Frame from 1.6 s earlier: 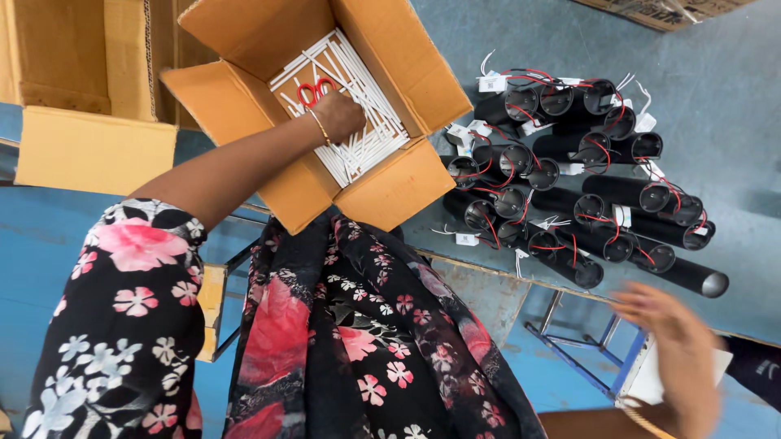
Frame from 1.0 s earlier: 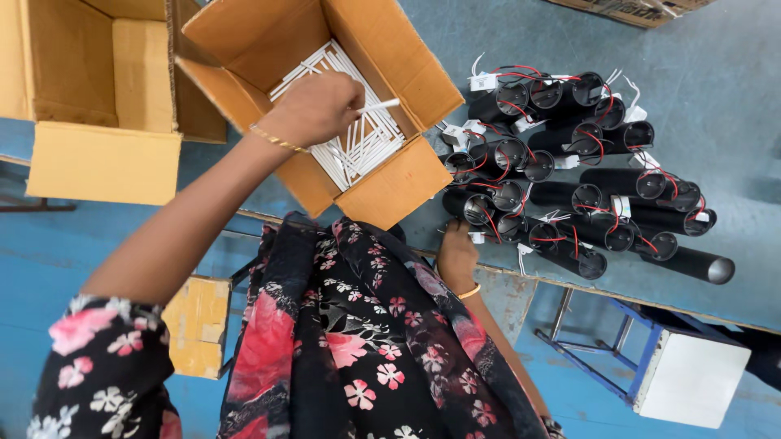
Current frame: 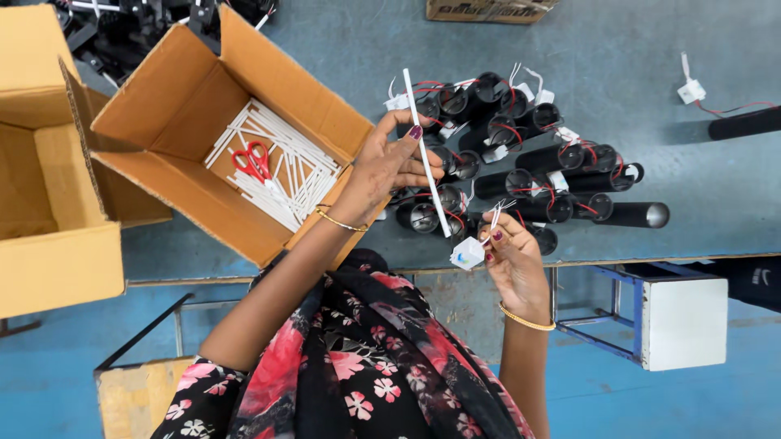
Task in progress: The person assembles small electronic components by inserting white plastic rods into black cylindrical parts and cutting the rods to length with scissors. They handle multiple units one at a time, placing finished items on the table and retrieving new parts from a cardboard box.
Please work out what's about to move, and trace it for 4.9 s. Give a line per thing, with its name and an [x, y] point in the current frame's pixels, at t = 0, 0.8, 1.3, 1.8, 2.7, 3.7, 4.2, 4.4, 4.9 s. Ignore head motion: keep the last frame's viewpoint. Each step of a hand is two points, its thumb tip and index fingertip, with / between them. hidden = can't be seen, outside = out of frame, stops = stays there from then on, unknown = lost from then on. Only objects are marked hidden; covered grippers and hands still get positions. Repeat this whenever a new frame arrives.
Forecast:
long white plastic rod: [425, 152] [421, 137] [328, 114] hidden hidden hidden hidden hidden hidden
white plastic rod: hidden hidden hidden hidden hidden [387, 189] [430, 155] [448, 141] [453, 151]
small white wired module: [467, 254] [463, 241] [468, 236] [476, 223] [463, 226] [408, 239] [415, 225] [424, 208] [423, 213]
left hand: [411, 132]/[422, 126] [401, 112]/[411, 109] [317, 100]/[320, 93] [235, 141]/[216, 138] [277, 140]/[268, 135] [381, 173]/[380, 167] [412, 188]/[401, 162] [426, 215]/[424, 190] [415, 209]/[431, 186]
right hand: [495, 233]/[485, 221] [479, 217]/[470, 209] [487, 211]/[478, 203] [498, 193]/[487, 184] [476, 194]/[466, 186] [408, 205]/[400, 204] [424, 186]/[415, 181] [442, 165]/[433, 160] [443, 174]/[438, 166]

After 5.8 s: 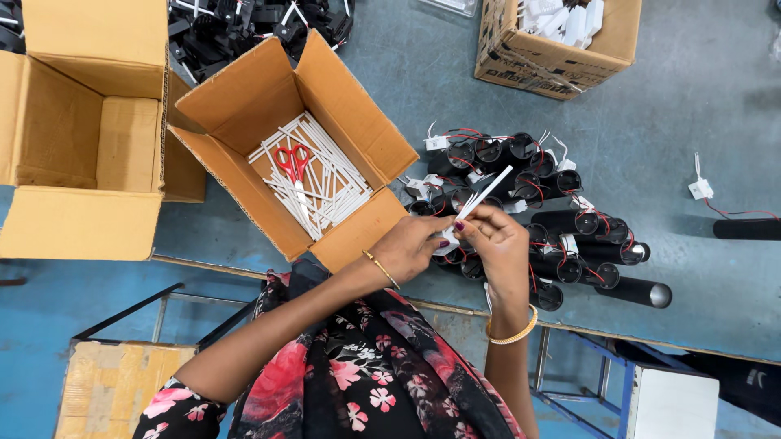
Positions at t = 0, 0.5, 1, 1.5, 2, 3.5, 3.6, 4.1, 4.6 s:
white plastic rod: [484, 193] [495, 203] [492, 202] [496, 204] [495, 204] [309, 149] [303, 148] [285, 154] [299, 122]
small white wired module: [447, 241] [442, 240] [443, 248] [441, 247] [441, 247] hidden [418, 280] hidden hidden
red-handled scissors: [295, 173] [295, 173] [295, 173] [295, 173] [295, 173] [295, 173] [295, 173] [295, 173] [344, 170]
left hand: [441, 242]/[458, 222] [455, 237]/[463, 207] [467, 219]/[477, 208] [471, 221]/[478, 211] [473, 218]/[477, 213] [295, 169]/[298, 161] [291, 167]/[292, 161] [275, 173]/[277, 171] [293, 139]/[297, 144]
right hand: [460, 223]/[465, 211] [463, 227]/[461, 222] [462, 233]/[460, 227] [466, 230]/[461, 225] [465, 230]/[461, 227] [403, 242]/[405, 243] [407, 234]/[407, 236] [300, 172]/[298, 167] [301, 148]/[281, 129]

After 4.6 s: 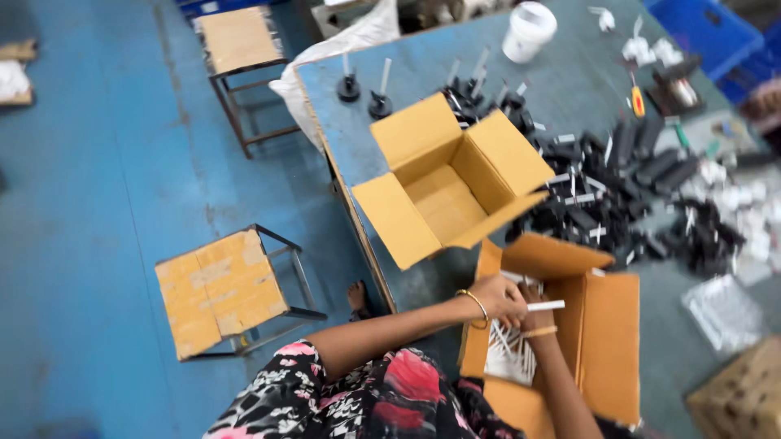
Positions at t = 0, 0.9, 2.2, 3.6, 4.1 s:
white plastic rod: [541, 306] [555, 307] [543, 393] [507, 354] [468, 312]
red-handled scissors: [526, 350] [563, 403] [516, 420] [483, 405] [465, 360]
left hand: [525, 310]/[521, 313] [540, 309]/[530, 317] [539, 389]/[529, 386] [506, 348]/[496, 342] [483, 316]/[476, 316]
right hand: [505, 305]/[507, 282] [558, 423]/[565, 422] outside/[500, 428] [468, 419]/[468, 416] [449, 378]/[439, 374]

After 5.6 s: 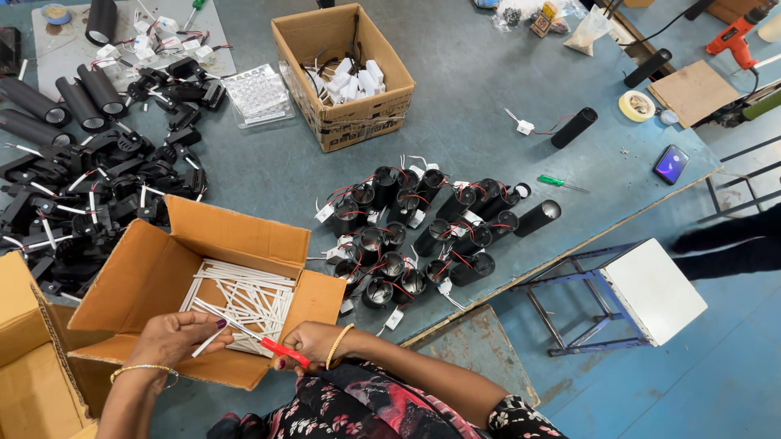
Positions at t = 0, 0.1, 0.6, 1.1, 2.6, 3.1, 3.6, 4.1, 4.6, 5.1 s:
white plastic rod: [210, 339] [208, 338] [205, 339] [208, 342] [242, 326] [219, 352] [187, 345] [205, 311] [271, 279] [281, 278]
red-handled scissors: [267, 343] [266, 343] [264, 343] [271, 345] [313, 312] [275, 352] [248, 312] [267, 281] stops
left hand: [217, 321]/[222, 326] [215, 320]/[222, 324] [210, 322]/[219, 327] [219, 324]/[226, 329] [249, 311]/[256, 318] [220, 336]/[230, 337] [180, 336]/[180, 320] [187, 292]/[183, 283] [269, 259]/[272, 254] [287, 261]/[294, 255]
right hand: [282, 366]/[278, 369] [281, 366]/[278, 370] [274, 368]/[283, 371] [281, 368]/[286, 374] [323, 346]/[317, 348] [293, 381]/[295, 375] [269, 326]/[278, 304] [354, 253]/[350, 252] [411, 330]/[399, 328] [381, 324]/[380, 318]

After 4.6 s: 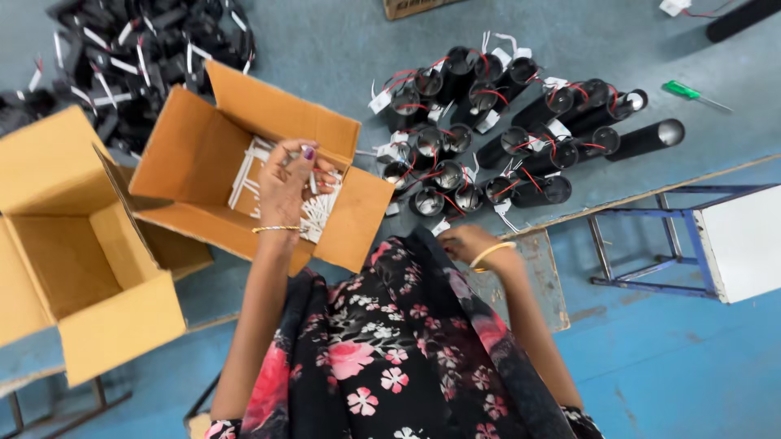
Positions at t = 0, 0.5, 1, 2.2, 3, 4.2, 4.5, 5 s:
white plastic rod: [311, 174] [322, 173] hidden [372, 206] [381, 192] [390, 210] [403, 198] [395, 185]
small white wired module: [441, 227] hidden hidden [415, 214] hidden [426, 218] [417, 214] [410, 211]
left hand: [309, 153]/[314, 146] [329, 156]/[338, 149] [408, 310]/[434, 309] [374, 211]/[390, 206] [383, 199]/[394, 192] [396, 218]/[392, 208] [410, 205]/[412, 203] [399, 189]/[407, 194]
right hand: [452, 243]/[440, 239] [423, 231]/[422, 225] [420, 229]/[417, 221] [420, 205]/[422, 190] [414, 235]/[409, 214] [433, 204]/[422, 210] [426, 208]/[421, 196] [423, 202]/[419, 196]

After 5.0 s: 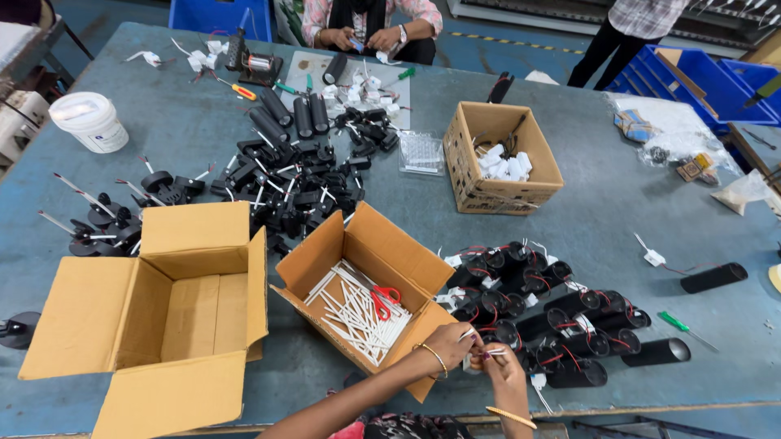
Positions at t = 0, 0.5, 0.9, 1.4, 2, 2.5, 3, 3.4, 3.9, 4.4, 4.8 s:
white plastic rod: [467, 333] [466, 312] [471, 317] [479, 325] [472, 338] [469, 331] [467, 324] [465, 318] [472, 327] [474, 329] [475, 333]
small white wired module: [470, 362] [481, 365] [483, 368] [483, 375] [482, 386] [476, 379] [472, 372] [479, 377] [481, 378] [482, 381] [483, 384]
left hand: [472, 337]/[476, 344] [471, 316]/[480, 323] [475, 328]/[481, 326] [484, 338]/[486, 332] [478, 344]/[484, 339] [477, 333]/[481, 330] [475, 324]/[482, 322] [468, 315]/[483, 314] [475, 324]/[491, 322] [476, 325]/[492, 323] [477, 328]/[491, 331]
right hand: [487, 355]/[482, 350] [498, 347]/[493, 337] [497, 349]/[496, 346] [498, 350]/[487, 345] [493, 356]/[479, 358] [492, 349]/[475, 356] [493, 349]/[475, 351] [491, 356]/[476, 361] stops

